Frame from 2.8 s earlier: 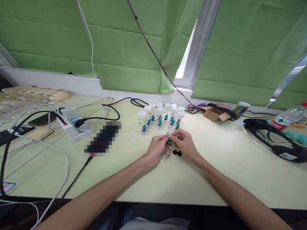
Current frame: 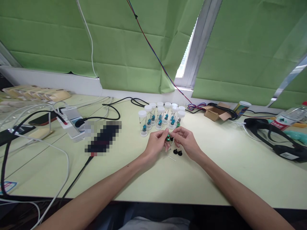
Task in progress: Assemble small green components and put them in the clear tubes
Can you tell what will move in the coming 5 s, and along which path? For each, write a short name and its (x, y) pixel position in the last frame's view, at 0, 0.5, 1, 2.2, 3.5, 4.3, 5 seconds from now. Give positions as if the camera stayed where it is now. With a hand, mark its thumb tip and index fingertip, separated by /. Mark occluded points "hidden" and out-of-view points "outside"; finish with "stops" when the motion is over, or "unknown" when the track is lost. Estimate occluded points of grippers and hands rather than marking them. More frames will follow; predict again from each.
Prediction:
thin white swab stick: hidden hidden (170, 147) (169, 135) (173, 132) stops
right hand: (171, 133)/(174, 135) (172, 143)/(170, 145) (172, 144)/(171, 147) (172, 136)/(174, 139) (178, 128)/(178, 132) (176, 130)/(177, 134) (175, 131)/(172, 131)

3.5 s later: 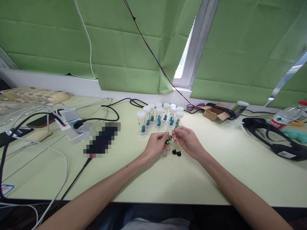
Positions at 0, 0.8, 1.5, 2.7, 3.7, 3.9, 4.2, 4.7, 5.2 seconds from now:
small green component with thin stem: (167, 141) (168, 143) (167, 144) (169, 135) (167, 132) stops
left hand: (172, 130)/(171, 142) (172, 132)/(172, 142) (173, 132)/(171, 144) (174, 134)/(175, 135) (171, 132)/(171, 131) stops
right hand: (176, 129)/(176, 133) (174, 131)/(175, 135) (173, 132)/(170, 132) (178, 128)/(175, 126) (179, 126)/(177, 126) (178, 127)/(177, 127) (178, 127)/(177, 130) (177, 127)/(177, 132) (177, 128)/(177, 133)

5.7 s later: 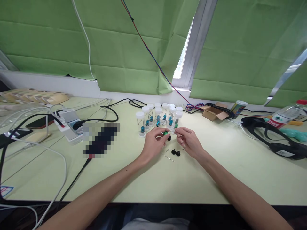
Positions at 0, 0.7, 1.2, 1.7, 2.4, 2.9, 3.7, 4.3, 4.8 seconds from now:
right hand: (175, 129)/(178, 133) (175, 129)/(173, 126) (176, 129)/(174, 134) (176, 127)/(178, 137) (176, 128)/(174, 128) (177, 128)/(174, 128) (176, 129)/(177, 136) (175, 128)/(179, 138) (176, 128)/(175, 130)

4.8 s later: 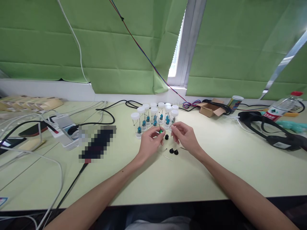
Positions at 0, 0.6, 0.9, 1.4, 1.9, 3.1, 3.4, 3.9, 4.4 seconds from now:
right hand: (172, 127)/(171, 129) (172, 127)/(173, 133) (173, 126)/(174, 133) (174, 126)/(173, 128) (173, 127)/(170, 130) (172, 129)/(173, 129) (172, 127)/(171, 130) (173, 128)/(174, 134) (173, 127)/(177, 136)

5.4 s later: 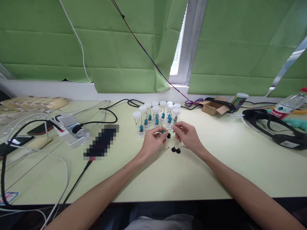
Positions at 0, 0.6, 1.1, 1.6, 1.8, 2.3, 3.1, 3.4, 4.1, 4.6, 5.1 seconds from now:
right hand: (174, 127)/(173, 129) (174, 127)/(176, 134) (174, 127)/(176, 134) (174, 126)/(175, 131) (173, 128)/(172, 128) (173, 127)/(174, 132) (173, 125)/(179, 135) (173, 125)/(176, 133) (174, 126)/(172, 128) (174, 126)/(172, 130) (173, 127)/(173, 133)

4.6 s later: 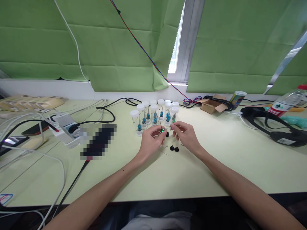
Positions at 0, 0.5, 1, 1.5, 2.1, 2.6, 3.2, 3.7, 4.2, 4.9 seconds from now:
left hand: (168, 131)/(167, 132) (167, 132)/(168, 131) (168, 132)/(168, 133) (167, 129)/(165, 131) (169, 131)/(167, 132) (170, 132)/(169, 132) (171, 132)/(170, 136) (171, 132)/(171, 133) (171, 132)/(170, 132) (168, 127)/(161, 128)
right hand: (172, 125)/(170, 129) (171, 126)/(171, 132) (171, 126)/(171, 128) (170, 127)/(170, 126) (172, 125)/(173, 130) (172, 125)/(176, 131) (173, 124)/(177, 137) (173, 124)/(179, 138) (173, 124)/(178, 137) (171, 126)/(176, 135)

